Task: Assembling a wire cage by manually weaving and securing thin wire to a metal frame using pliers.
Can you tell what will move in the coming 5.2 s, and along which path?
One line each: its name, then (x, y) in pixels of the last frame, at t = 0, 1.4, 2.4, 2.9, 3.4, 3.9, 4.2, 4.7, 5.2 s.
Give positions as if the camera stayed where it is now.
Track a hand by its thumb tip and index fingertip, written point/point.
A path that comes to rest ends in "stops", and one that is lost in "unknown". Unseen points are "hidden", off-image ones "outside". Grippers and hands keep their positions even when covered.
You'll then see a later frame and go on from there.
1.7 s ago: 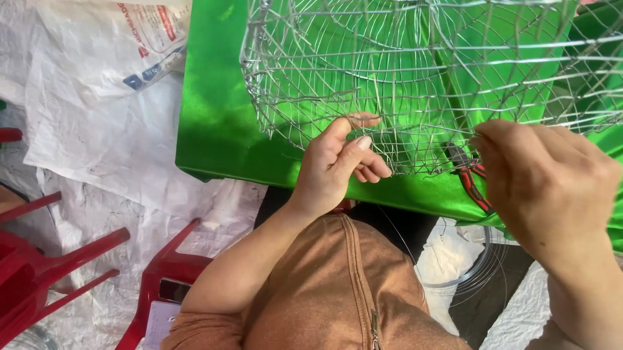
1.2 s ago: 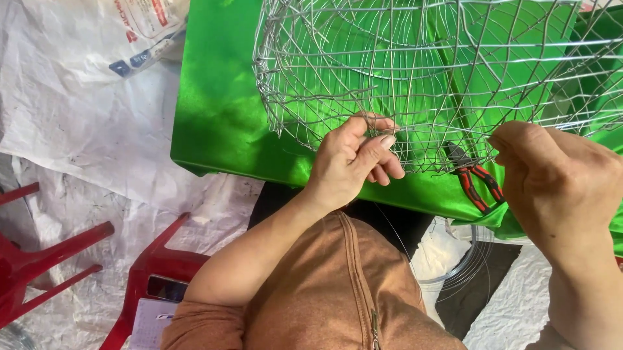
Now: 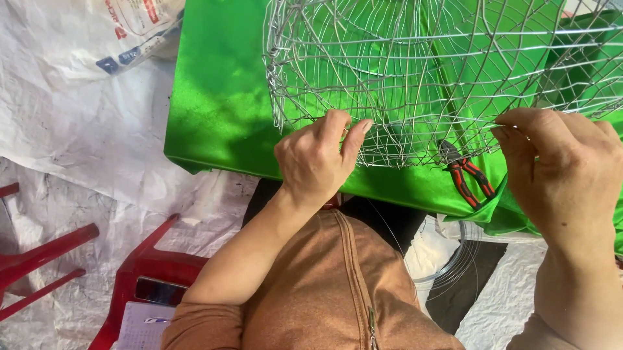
silver wire mesh cage: (438, 66) (446, 66) (459, 58) (465, 56) (464, 60) (468, 54) (461, 54) (489, 46) (493, 44)
left hand: (370, 125)/(345, 128) (374, 122)/(348, 131) (414, 75)/(359, 7) (413, 129)/(375, 39) (404, 104)/(378, 49) (398, 110)/(372, 69) (428, 103)/(420, 72) (522, 62)/(533, 65) (503, 93)/(521, 74)
right hand: (500, 119)/(506, 123) (519, 96)/(506, 119) (523, 100)/(527, 114) (512, 105)/(513, 110) (571, 102)/(522, 102) (458, 108)/(478, 95) (447, 113)/(474, 96) (459, 115)/(482, 101) (468, 119)/(482, 100)

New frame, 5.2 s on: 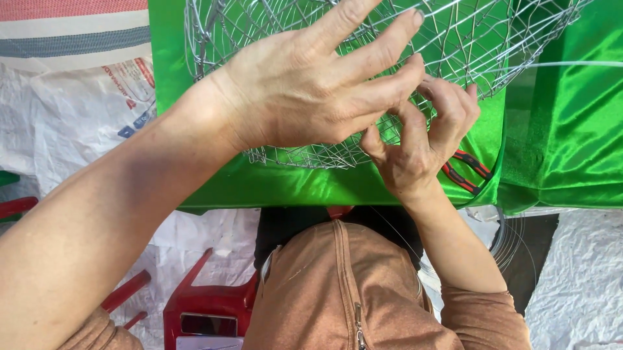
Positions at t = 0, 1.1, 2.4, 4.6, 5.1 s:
silver wire mesh cage: (370, 56) (355, 89) (350, 87) hidden (348, 80)
left hand: (388, 100)/(404, 76) (312, 112)/(314, 115) (303, 113)/(290, 128) (308, 155)/(298, 123) (295, 107)/(293, 107)
right hand: (369, 130)/(394, 102) (377, 115)/(388, 92) (411, 65)/(468, 44) unknown

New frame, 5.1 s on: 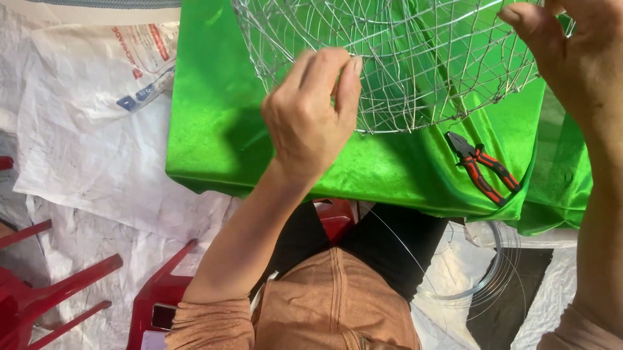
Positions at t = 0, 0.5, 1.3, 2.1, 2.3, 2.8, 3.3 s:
silver wire mesh cage: (404, 47) (403, 44) (392, 42) (396, 43) (397, 43) (391, 47) (382, 51)
left hand: (354, 54)/(349, 57) (369, 50)/(360, 53) (360, 40)/(351, 52) (349, 48)/(361, 44) (356, 61)/(366, 56) (329, 56)/(349, 39) (313, 47)/(331, 71)
right hand: outside/(526, 8) (440, 32)/(462, 20) (407, 29)/(451, 39) (411, 25)/(451, 38) (398, 45)/(420, 51) (369, 53)/(419, 49) (356, 53)/(393, 40)

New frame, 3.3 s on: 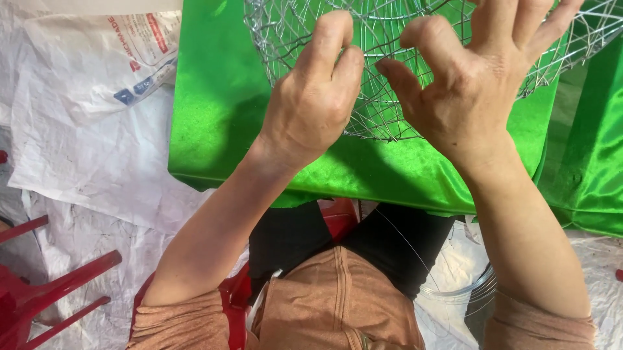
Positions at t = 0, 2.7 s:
left hand: (333, 45)/(350, 70) (311, 92)/(284, 68)

